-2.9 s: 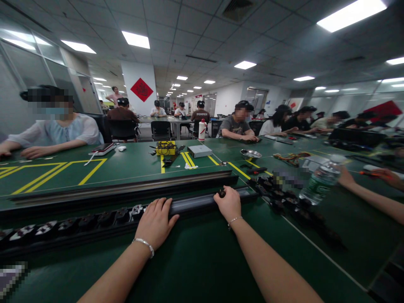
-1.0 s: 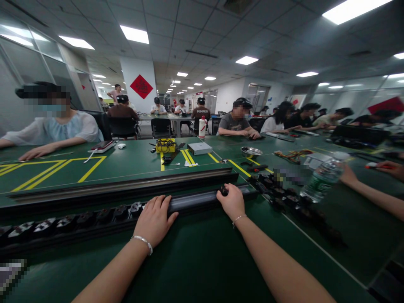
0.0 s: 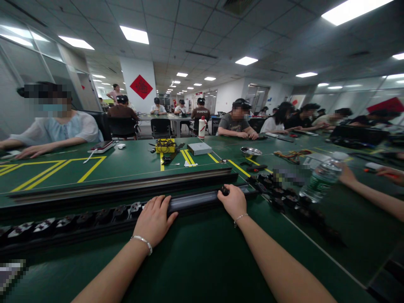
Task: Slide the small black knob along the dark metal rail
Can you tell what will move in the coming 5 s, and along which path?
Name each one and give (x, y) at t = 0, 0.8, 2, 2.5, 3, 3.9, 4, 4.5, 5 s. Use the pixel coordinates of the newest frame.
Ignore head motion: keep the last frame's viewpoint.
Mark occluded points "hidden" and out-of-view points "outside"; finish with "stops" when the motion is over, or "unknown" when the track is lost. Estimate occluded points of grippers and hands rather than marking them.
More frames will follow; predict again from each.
small black knob: (225, 191) (228, 189) (230, 189) stops

